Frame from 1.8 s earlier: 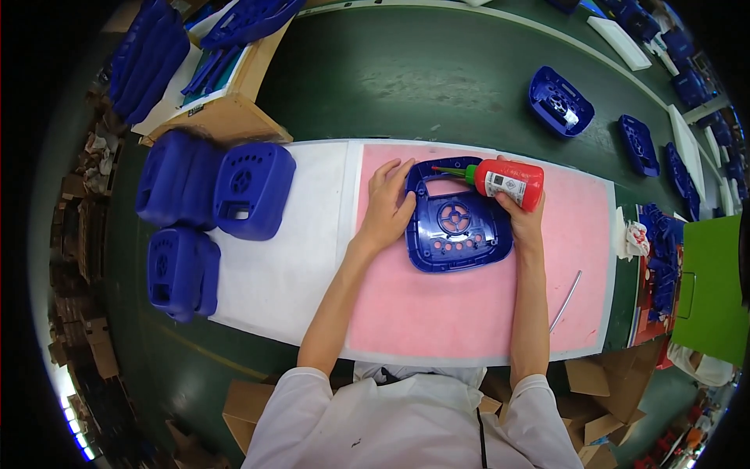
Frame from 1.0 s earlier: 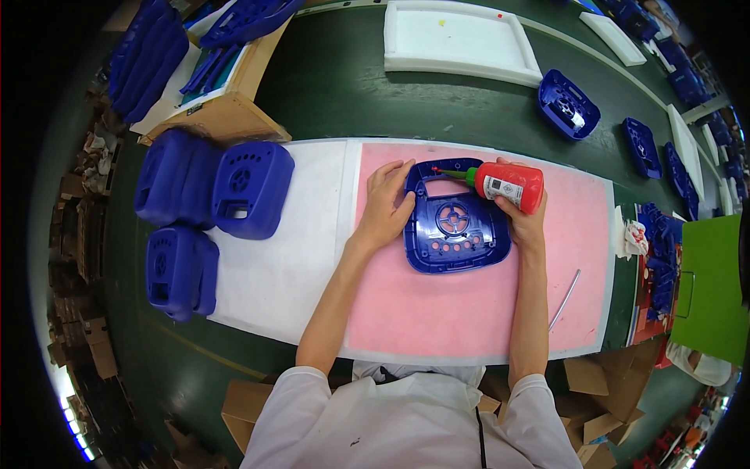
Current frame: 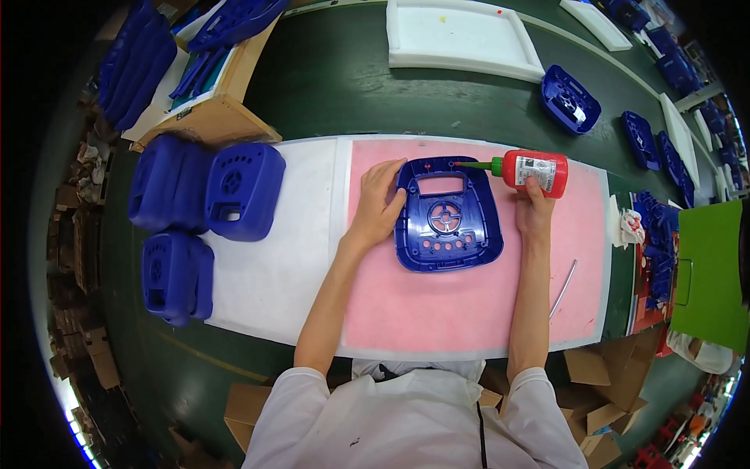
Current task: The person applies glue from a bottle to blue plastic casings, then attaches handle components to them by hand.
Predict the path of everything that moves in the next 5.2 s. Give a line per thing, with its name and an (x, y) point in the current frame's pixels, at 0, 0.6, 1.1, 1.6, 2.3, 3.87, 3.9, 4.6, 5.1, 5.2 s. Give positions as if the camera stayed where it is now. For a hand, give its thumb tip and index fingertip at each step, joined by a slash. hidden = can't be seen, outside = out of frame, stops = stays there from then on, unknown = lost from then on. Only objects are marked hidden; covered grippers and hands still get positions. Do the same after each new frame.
red glue bottle with green nozzle: (533, 172) (527, 172) (523, 174) (499, 154) (585, 215) (588, 222) stops
blue plastic casing: (448, 215) (447, 215) (447, 214) (449, 215) (444, 227) (451, 233) (451, 233) (438, 237) stops
small blue plastic handle piece: hidden hidden hidden hidden hidden (485, 164) (482, 162) (428, 182) stops
left hand: (404, 193)/(404, 161) (403, 192)/(402, 159) (405, 193)/(401, 159) (410, 196)/(408, 160) (402, 200)/(405, 169) (410, 205)/(416, 174) (410, 206)/(417, 174) (418, 196)/(420, 172) (418, 196)/(418, 179) (416, 195)/(416, 178)
right hand: (530, 176)/(539, 157) (518, 177)/(531, 158) (511, 180)/(527, 156) (483, 172)/(502, 135) (584, 193)/(592, 205) (495, 187)/(491, 168) (488, 185)/(487, 166) (449, 193)/(443, 172) (447, 194)/(438, 171) (447, 194)/(436, 170)

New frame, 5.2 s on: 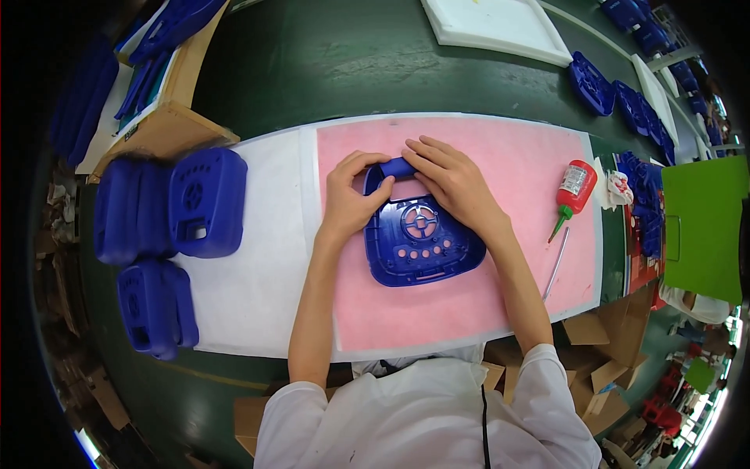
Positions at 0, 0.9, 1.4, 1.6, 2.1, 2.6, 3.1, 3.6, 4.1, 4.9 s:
red glue bottle with green nozzle: (575, 188) (575, 188) (575, 188) (575, 188) (575, 188) (575, 188) (567, 179) (563, 148) (535, 150) (516, 152)
blue plastic casing: (422, 222) (423, 221) (424, 223) (417, 224) (416, 236) (467, 51) stops
blue plastic casing: (204, 199) (204, 199) (204, 199) (204, 199) (204, 199) (204, 199) (192, 211) (422, 229) (446, 214) (448, 210)
left hand: (390, 179)/(388, 160) (390, 180)/(390, 160) (390, 180)/(390, 157) (388, 179)/(384, 147) (294, 165)/(299, 148) (197, 264)/(192, 232) (198, 261)/(188, 240) (374, 157)/(379, 144) (403, 166)/(405, 152) (403, 160)/(402, 151)
right hand: (424, 174)/(409, 150) (429, 173)/(410, 150) (429, 175)/(409, 151) (431, 170)/(419, 122) (422, 172)/(422, 151) (520, 169)/(525, 179) (557, 169)/(578, 182) (575, 152)/(546, 119) (523, 161)/(526, 128) (497, 160)/(501, 129)

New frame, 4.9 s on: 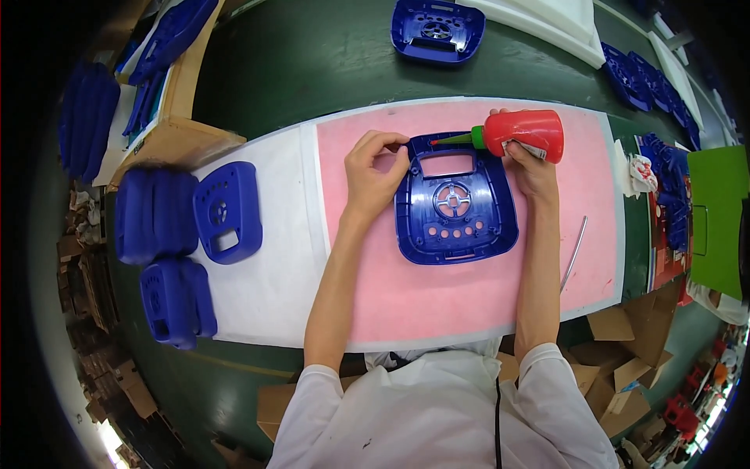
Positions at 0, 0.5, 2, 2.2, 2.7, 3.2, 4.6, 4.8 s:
red glue bottle with green nozzle: (523, 135) (519, 135) (550, 135) (541, 135) (534, 136) (534, 142) (581, 162) (589, 203)
blue plastic casing: (455, 199) (455, 199) (447, 196) (448, 196) (448, 195) (447, 195) (449, 207) (443, 211)
right hand: (503, 145)/(507, 111) (499, 146)/(506, 113) (534, 142)/(544, 111) (522, 142)/(535, 110) (512, 146)/(528, 112) (513, 153)/(532, 114) (584, 140)/(570, 148) (574, 178)/(581, 185)

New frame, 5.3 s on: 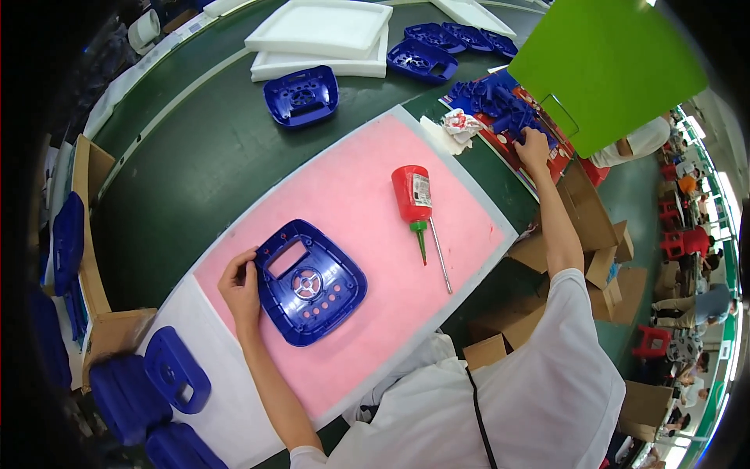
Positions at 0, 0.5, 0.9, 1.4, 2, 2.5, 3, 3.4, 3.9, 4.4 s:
blue plastic casing: (308, 283) (308, 282) (309, 279) (304, 282) (293, 289) (293, 289) (294, 289) (301, 285) (307, 283) (310, 282)
small blue plastic handle piece: hidden (491, 108) (288, 191) (257, 212) (247, 248) (233, 237) (266, 247) (270, 249) stops
left hand: (250, 261)/(253, 252) (253, 262)/(255, 253) (261, 256)/(261, 247) (257, 255)/(259, 248) (251, 255)/(227, 240) (255, 258)/(233, 241) (260, 255)/(245, 236) (271, 259)/(264, 245) stops
right hand: (520, 140)/(523, 132) (484, 105)/(478, 95) (277, 184)/(263, 177) (258, 200)/(243, 216) (245, 254)/(231, 242) (236, 257)/(222, 241) (283, 247)/(265, 235) (285, 249)/(268, 237) (293, 245)/(269, 236) (291, 274)/(272, 226)

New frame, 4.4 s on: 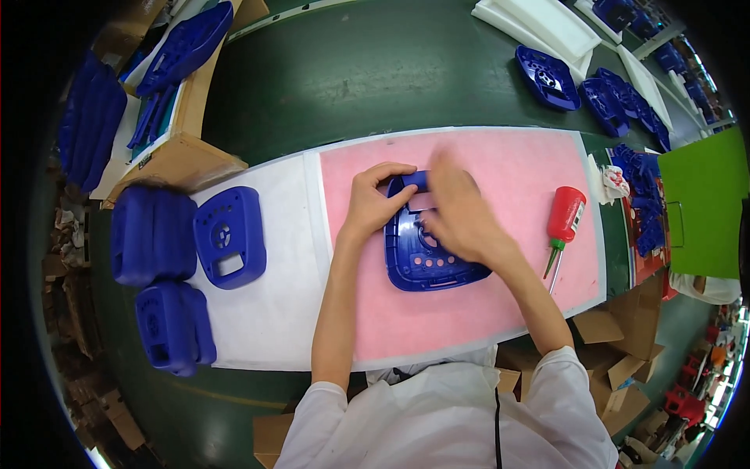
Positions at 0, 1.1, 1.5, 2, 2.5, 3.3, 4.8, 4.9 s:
red glue bottle with green nozzle: (566, 215) (566, 215) (566, 215) (566, 215) (566, 215) (566, 215) (511, 182) (511, 184)
blue plastic casing: (434, 232) (485, 56) stops
blue plastic casing: (230, 237) (230, 237) (230, 237) (222, 234) (344, 232) (443, 252) (444, 241) (444, 241)
small blue plastic handle piece: hidden hidden hidden hidden (640, 236) (500, 164) stops
left hand: (413, 189)/(413, 171) (266, 185)/(269, 177) (235, 299)/(230, 275) (215, 295)/(214, 273) (269, 231)/(267, 197) (431, 197)/(429, 190) (409, 187)/(414, 180) (409, 187)/(414, 180)
right hand: (427, 215)/(437, 161) (470, 109)/(475, 138) (580, 194)/(588, 203) (639, 224)/(639, 232) (632, 238)/(639, 242) (513, 165)/(527, 159) (500, 188)/(509, 165) (499, 188)/(509, 165)

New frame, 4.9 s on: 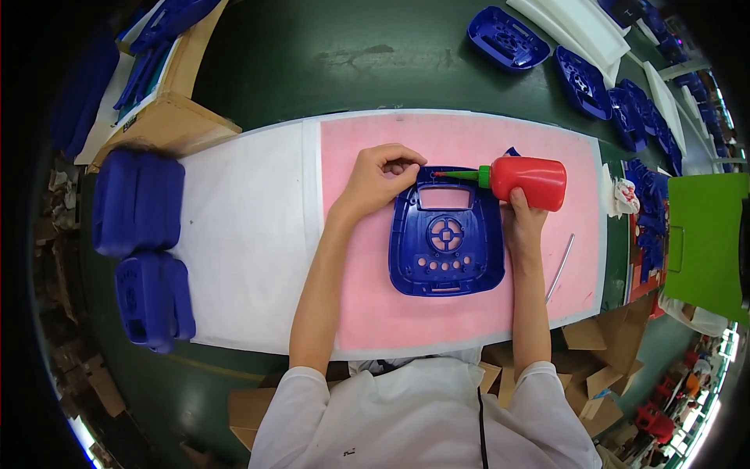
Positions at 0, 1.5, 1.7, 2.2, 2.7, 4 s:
red glue bottle with green nozzle: (527, 183) (567, 186) (548, 190) (546, 191) (545, 197) (578, 180)
right hand: (514, 185)/(525, 162) (564, 196)/(560, 165) (532, 195)/(550, 170) (522, 195)/(545, 170) (518, 206)/(545, 171) (579, 172)/(588, 192)

